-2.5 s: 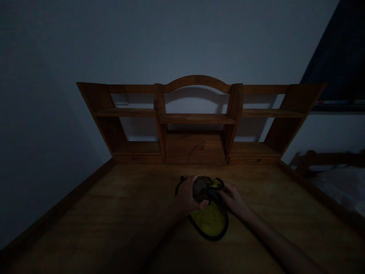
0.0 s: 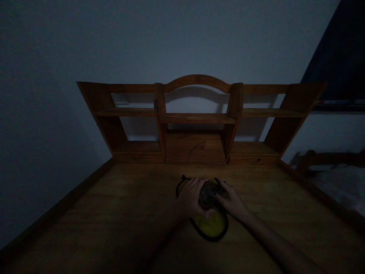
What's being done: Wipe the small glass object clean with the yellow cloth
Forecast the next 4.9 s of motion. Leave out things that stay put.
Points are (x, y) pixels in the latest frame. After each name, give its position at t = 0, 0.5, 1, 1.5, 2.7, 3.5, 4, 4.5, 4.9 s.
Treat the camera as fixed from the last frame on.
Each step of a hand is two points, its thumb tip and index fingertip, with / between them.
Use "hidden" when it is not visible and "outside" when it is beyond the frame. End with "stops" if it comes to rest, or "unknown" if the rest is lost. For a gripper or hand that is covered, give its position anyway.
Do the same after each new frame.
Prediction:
small glass dish: (208, 195) (208, 195) (207, 195) (208, 195) (209, 195) (209, 194) (205, 185) (210, 190) (207, 185)
yellow cloth with dark trim: (206, 215) (206, 214) (206, 214) (206, 214) (206, 214) (206, 214) (207, 208) (202, 209) (205, 208)
left hand: (216, 216)/(210, 183) (216, 215)/(210, 184) (216, 214)/(209, 183) (216, 215)/(210, 184) (216, 214)/(210, 184) (217, 211)/(210, 179) (216, 202)/(202, 176) (216, 204)/(209, 180) (214, 196)/(203, 175)
right hand: (214, 193)/(212, 181) (215, 193)/(212, 181) (215, 194)/(211, 182) (215, 194)/(212, 181) (216, 194)/(212, 180) (219, 190)/(215, 185) (216, 184)/(213, 179) (216, 189)/(211, 184) (215, 185)/(213, 184)

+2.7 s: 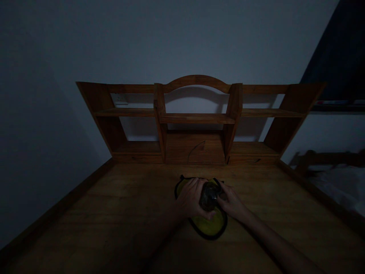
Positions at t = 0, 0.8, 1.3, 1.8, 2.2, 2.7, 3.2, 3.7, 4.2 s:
small glass dish: (208, 196) (209, 194) (204, 185) (209, 191) (206, 185) (207, 186) (209, 189) stops
yellow cloth with dark trim: (205, 214) (205, 214) (206, 208) (202, 209) (205, 208) (198, 206) (203, 203) stops
left hand: (215, 214)/(210, 184) (216, 211)/(210, 179) (216, 202)/(202, 176) (216, 204)/(208, 180) (213, 196)/(202, 175) (211, 197)/(206, 173) (209, 199)/(214, 176) (211, 200)/(210, 177) (211, 202)/(210, 178)
right hand: (216, 194)/(211, 180) (218, 190)/(214, 185) (215, 185)/(213, 179) (216, 190)/(211, 184) (214, 185)/(213, 184) (212, 189)/(209, 182) (217, 186)/(213, 180) (214, 186)/(211, 175) (213, 187)/(209, 180)

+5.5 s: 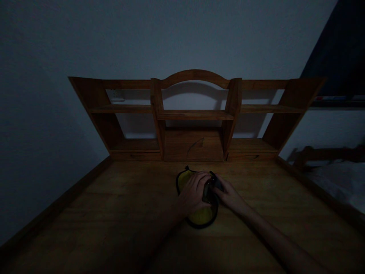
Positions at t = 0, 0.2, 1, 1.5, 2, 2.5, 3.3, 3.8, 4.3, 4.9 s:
right hand: (214, 188)/(208, 175) (214, 191)/(209, 173) (214, 183)/(210, 179) (213, 186)/(210, 172) (213, 183)/(208, 176) (214, 183)/(211, 183) (213, 186)/(209, 176) stops

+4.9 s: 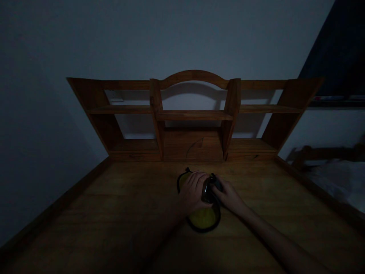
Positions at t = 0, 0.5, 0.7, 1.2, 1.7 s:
small glass dish: (208, 190) (208, 189) (208, 190) (206, 185) (202, 180)
left hand: (213, 201)/(210, 177) (213, 201)/(212, 177) (214, 202)/(212, 177) (210, 196)/(206, 174) (210, 192)/(199, 169)
right hand: (213, 186)/(209, 178) (213, 185)/(209, 178) (213, 184)/(209, 178) (215, 178)/(212, 185) (214, 181)/(209, 177)

